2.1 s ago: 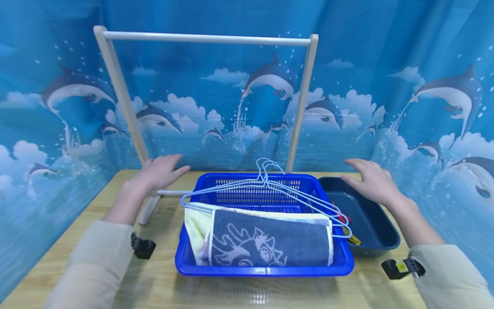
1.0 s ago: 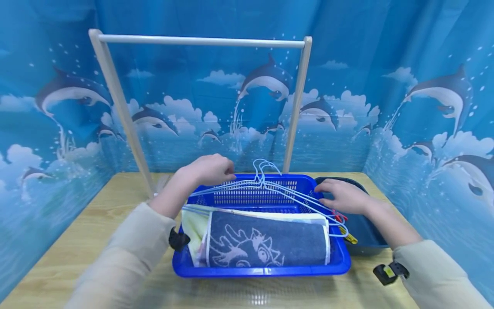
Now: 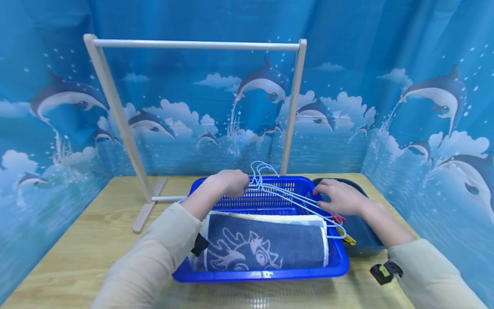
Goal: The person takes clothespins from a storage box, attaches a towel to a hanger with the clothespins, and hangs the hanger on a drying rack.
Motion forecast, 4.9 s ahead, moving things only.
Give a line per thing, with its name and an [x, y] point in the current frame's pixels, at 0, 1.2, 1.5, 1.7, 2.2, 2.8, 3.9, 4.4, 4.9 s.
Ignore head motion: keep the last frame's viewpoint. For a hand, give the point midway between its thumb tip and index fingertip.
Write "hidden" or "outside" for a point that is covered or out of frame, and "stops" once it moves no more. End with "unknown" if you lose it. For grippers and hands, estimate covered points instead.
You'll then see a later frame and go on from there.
light blue wire hanger: [259, 186] [262, 179] [259, 177] [258, 177] [256, 176] [253, 181] [251, 160] [245, 143] [243, 143]
dark blue dragon towel: [265, 245] [265, 244] [264, 244] [264, 244] [265, 244] [265, 244] [265, 243] [263, 234] [261, 232]
left hand: [244, 193] [238, 183] [236, 183] [231, 185] [228, 181] [220, 179] [201, 160] [192, 145] [188, 145]

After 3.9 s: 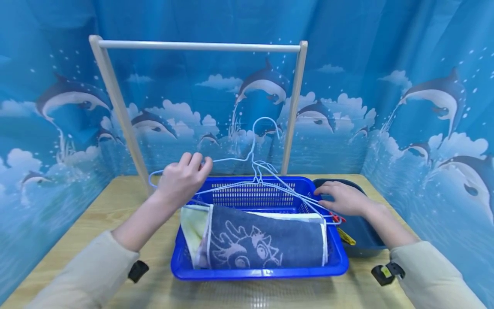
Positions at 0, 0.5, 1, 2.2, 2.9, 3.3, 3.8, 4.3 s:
light blue wire hanger: [252, 160] [246, 143] [244, 142] [214, 61] [227, 72] [220, 73] [217, 85] [217, 86]
dark blue dragon towel: [266, 241] [263, 232] [262, 230] [269, 176] [264, 174] [257, 178] stops
left hand: [203, 160] [194, 145] [190, 145] [160, 87] [175, 91] [167, 89] [169, 100] [168, 102]
right hand: [316, 200] [317, 197] [312, 203] [311, 203] [313, 205] [317, 204] [328, 207] [335, 201]

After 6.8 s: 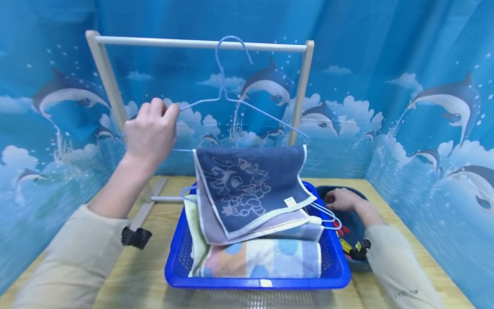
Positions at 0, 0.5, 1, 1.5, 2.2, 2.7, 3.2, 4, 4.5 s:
light blue wire hanger: [223, 98] [226, 101] [229, 101] [230, 102] [222, 94] [225, 94] [233, 99] [239, 103] [241, 102]
red clothespin: hidden hidden hidden hidden [341, 192] [350, 171] [347, 153] [321, 151] [309, 154]
left hand: [172, 109] [174, 113] [175, 113] [177, 112] [174, 113] [179, 113] [183, 115] [188, 116] [189, 117]

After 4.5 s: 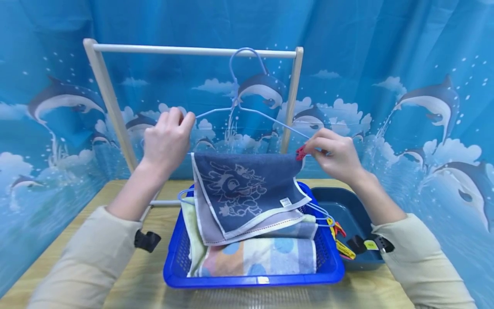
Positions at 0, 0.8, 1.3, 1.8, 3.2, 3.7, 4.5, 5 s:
right hand: [308, 149] [304, 156] [306, 157] [325, 162] [334, 192] [335, 195] [332, 221] [331, 227]

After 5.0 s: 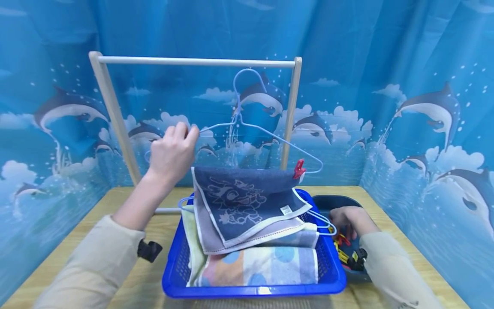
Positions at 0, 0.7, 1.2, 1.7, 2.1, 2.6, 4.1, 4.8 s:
yellow clothespin: hidden [330, 218] [331, 212] [330, 208] [334, 204] [339, 199] [343, 173] [329, 151]
right hand: [333, 235] [333, 221] [332, 217] [333, 212] [338, 210] [339, 203] [342, 176] [330, 157]

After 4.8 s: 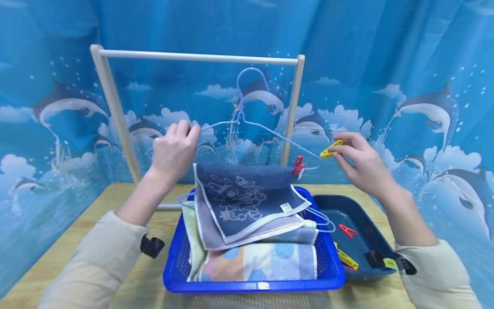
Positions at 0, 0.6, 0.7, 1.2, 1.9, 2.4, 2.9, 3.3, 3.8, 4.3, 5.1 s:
light blue wire hanger: [241, 120] [243, 121] [243, 121] [245, 121] [243, 120] [242, 121] [238, 116] [236, 113] [225, 106] [211, 97] [175, 88]
dark blue dragon towel: [248, 201] [248, 201] [248, 201] [249, 201] [246, 203] [245, 202] [245, 201] [245, 201] [244, 196] [236, 193] [207, 190]
red clothespin: [298, 166] [300, 165] [300, 165] [302, 165] [299, 165] [295, 159] [297, 153] [296, 153] [290, 140] [282, 137] [252, 128]
yellow clothespin: [331, 149] [282, 161] [274, 164] [240, 162] [213, 164] [211, 163] [207, 162] [209, 159] [204, 155] [191, 151] [158, 146]
left hand: [194, 130] [194, 130] [194, 130] [195, 131] [193, 132] [193, 132] [190, 128] [189, 129] [179, 129] [162, 120] [124, 112]
right hand: [331, 156] [284, 164] [274, 165] [241, 162] [212, 161] [211, 166] [206, 166] [204, 168] [245, 152] [315, 123] [285, 139]

